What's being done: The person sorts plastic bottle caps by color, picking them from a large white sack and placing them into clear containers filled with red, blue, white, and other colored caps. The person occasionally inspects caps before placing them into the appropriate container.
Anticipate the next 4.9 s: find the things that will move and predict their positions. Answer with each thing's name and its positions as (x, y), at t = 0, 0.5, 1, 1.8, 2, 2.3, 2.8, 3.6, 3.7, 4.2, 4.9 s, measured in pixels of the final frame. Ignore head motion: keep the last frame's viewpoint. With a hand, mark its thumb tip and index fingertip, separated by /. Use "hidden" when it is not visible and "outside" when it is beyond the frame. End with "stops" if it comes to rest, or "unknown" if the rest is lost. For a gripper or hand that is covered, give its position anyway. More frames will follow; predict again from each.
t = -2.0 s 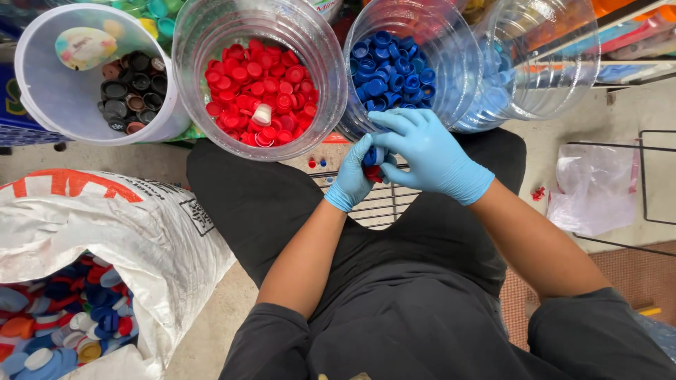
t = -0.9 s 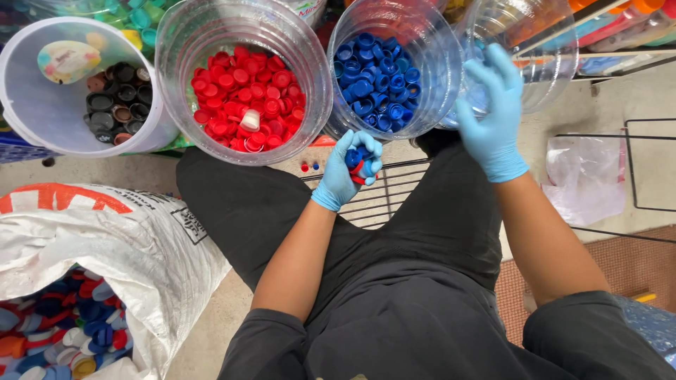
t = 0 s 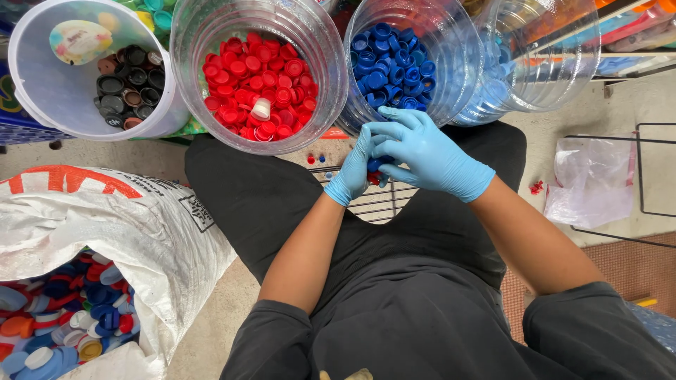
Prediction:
handful of mixed bottle caps: (376, 170) (379, 166) (380, 165) (381, 168) (384, 169) (384, 168) (385, 183) (387, 180) (387, 180) (384, 181) (381, 176)
small dark blue cap: hidden (403, 117) (466, 59) (531, 41) (529, 44) hidden hidden hidden hidden hidden hidden
wide dark blue cap: hidden (384, 155) (385, 153) (390, 148) (391, 151) (391, 148) (425, 121) (517, 48) (524, 44) (516, 32) hidden
left hand: (364, 126)/(397, 142) (369, 125)/(400, 152) (375, 124)/(395, 154) (397, 159)/(402, 150) (394, 169)/(404, 150) (401, 157)/(409, 148) (404, 173)/(419, 145) (399, 175)/(413, 163) (402, 171)/(412, 161) (403, 154)/(412, 154) (385, 142)/(413, 146)
right hand: (377, 166)/(376, 153) (406, 123)/(410, 113) (462, 70)/(484, 56) (513, 47)/(537, 27) (515, 54)/(538, 31) (493, 66)/(524, 12) (406, 169)/(383, 156) (526, 56)/(525, 37) (532, 54)/(534, 30) (548, 52)/(552, 19) (400, 168)/(392, 150)

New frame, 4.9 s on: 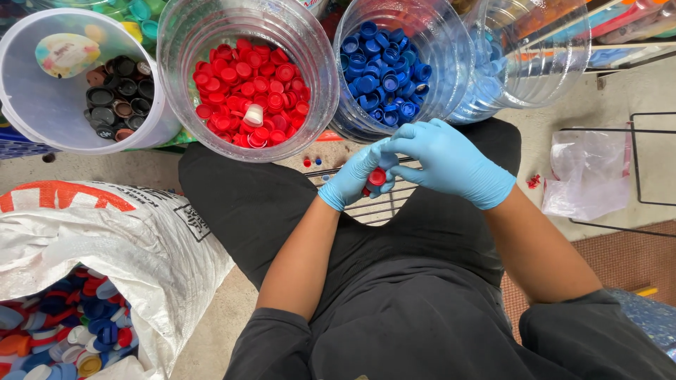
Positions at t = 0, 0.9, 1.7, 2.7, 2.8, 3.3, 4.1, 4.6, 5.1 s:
handful of mixed bottle caps: (375, 179) (384, 193) (395, 178) (342, 171) (339, 172) (350, 177) hidden hidden hidden
red cap: hidden hidden (394, 193) (421, 169) (398, 140) hidden hidden hidden hidden
small red cap: hidden hidden (394, 164) (337, 160) (331, 161) (336, 152) (406, 99) outside hidden
left hand: (377, 145)/(406, 147) (404, 171)/(414, 170) (390, 140)/(405, 145) (336, 153)/(339, 145) (337, 160)/(335, 144) (351, 150)/(344, 126) (396, 110)/(384, 90) outside (321, 37)/outside
right hand: (393, 170)/(385, 153) (675, 69)/outside (563, 81)/(566, 66) (414, 173)/(410, 164) (392, 141)/(391, 132) (373, 148)/(358, 123) (416, 107)/(409, 74) (451, 90)/(445, 48) (459, 83)/(450, 50)

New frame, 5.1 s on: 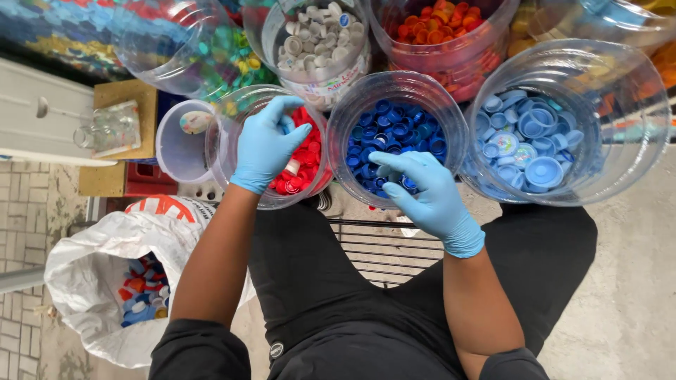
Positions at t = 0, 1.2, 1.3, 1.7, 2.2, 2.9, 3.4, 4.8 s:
turquoise cap: hidden hidden (421, 147) (570, 128) (559, 151) (543, 186) (543, 186) hidden
small gray-blue cap: hidden (378, 156) (379, 153) (386, 147) (390, 146) (396, 152) (410, 154) hidden
white cap with red interior: hidden (369, 173) (369, 172) (389, 165) (399, 163) (397, 171) (397, 181) (401, 164)
left hand: (312, 128)/(301, 99) (383, 140)/(395, 123) (385, 134)/(401, 124) (383, 163)/(406, 128) (393, 158)/(410, 129) (394, 167)/(412, 133) (391, 177)/(409, 144) (415, 175)/(412, 148)
right hand: (386, 183)/(374, 154) (389, 163)/(394, 137) (412, 153)/(419, 128) (567, 132)/(593, 106) (588, 128)/(667, 117) (409, 157)/(407, 133) (417, 149)/(410, 127) (407, 167)/(404, 139)

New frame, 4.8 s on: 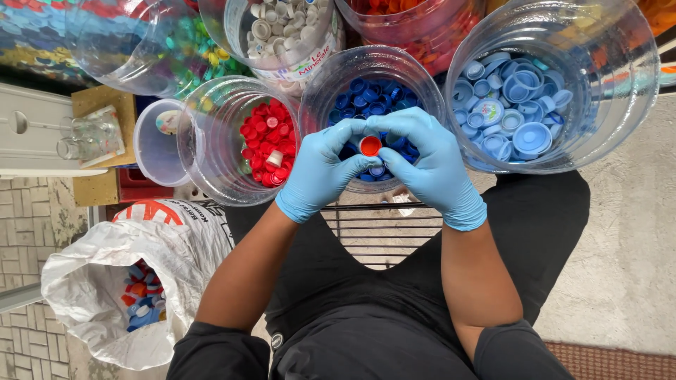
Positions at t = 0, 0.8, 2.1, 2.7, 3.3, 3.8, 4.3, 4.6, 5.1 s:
white cap with red interior: (370, 146) (380, 126) hidden hidden hidden hidden hidden hidden hidden
dark blue cap: hidden hidden (237, 37) (335, 100) hidden hidden hidden hidden hidden
left hand: (387, 156)/(380, 128) (376, 147)/(368, 120) (242, 61)/(239, 9) (324, 112)/(334, 103) (194, 140)/(195, 134) (100, 283)/(110, 278) (200, 248)/(180, 237) (185, 252)/(188, 255) (136, 268)/(136, 259)
right hand: (376, 149)/(368, 119) (382, 128)/(375, 125) (421, 114)/(403, 102) (417, 111)/(399, 102) (424, 107)/(410, 94) (403, 114)/(389, 103) (407, 101)/(395, 96) (405, 104)/(394, 99) (402, 108)/(391, 105)

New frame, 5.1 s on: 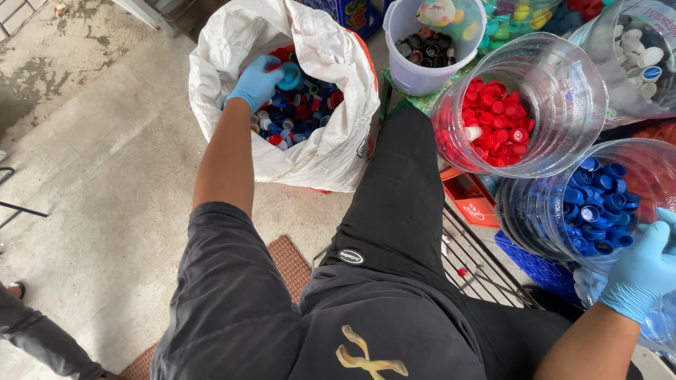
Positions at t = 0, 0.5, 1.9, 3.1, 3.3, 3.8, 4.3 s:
left hand: (282, 73)/(279, 63) (311, 87)/(287, 65) (307, 109)/(303, 102) (271, 61)/(276, 74) (273, 67)/(284, 75) (263, 72)/(278, 61) (268, 68)/(270, 59)
right hand: (660, 227)/(653, 216) (659, 226)/(653, 215) (655, 224)/(649, 211) (654, 225)/(651, 211) (653, 224)/(650, 210) (650, 221)/(648, 208) (647, 216)/(645, 207)

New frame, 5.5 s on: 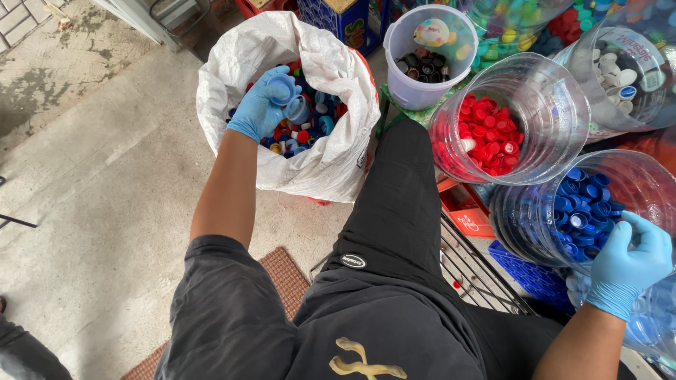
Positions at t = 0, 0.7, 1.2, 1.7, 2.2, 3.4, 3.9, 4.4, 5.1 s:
large light blue cap: (280, 90) (559, 155) (621, 202) (623, 207) (615, 214) (619, 228) (603, 233) (602, 208) (625, 220)
left hand: (286, 93)/(288, 69) (574, 141)/(586, 134) (641, 184)/(643, 185) (639, 187)/(643, 196) (628, 198)/(638, 198) (618, 202)/(611, 207) (602, 206)/(588, 195) (609, 194)/(601, 188) (641, 232)/(643, 209)
right hand: (629, 221)/(626, 213) (566, 177)/(627, 154) outside outside outside (668, 233)/outside (625, 224)/(633, 216) (644, 218)/(636, 215) (671, 235)/(662, 230)

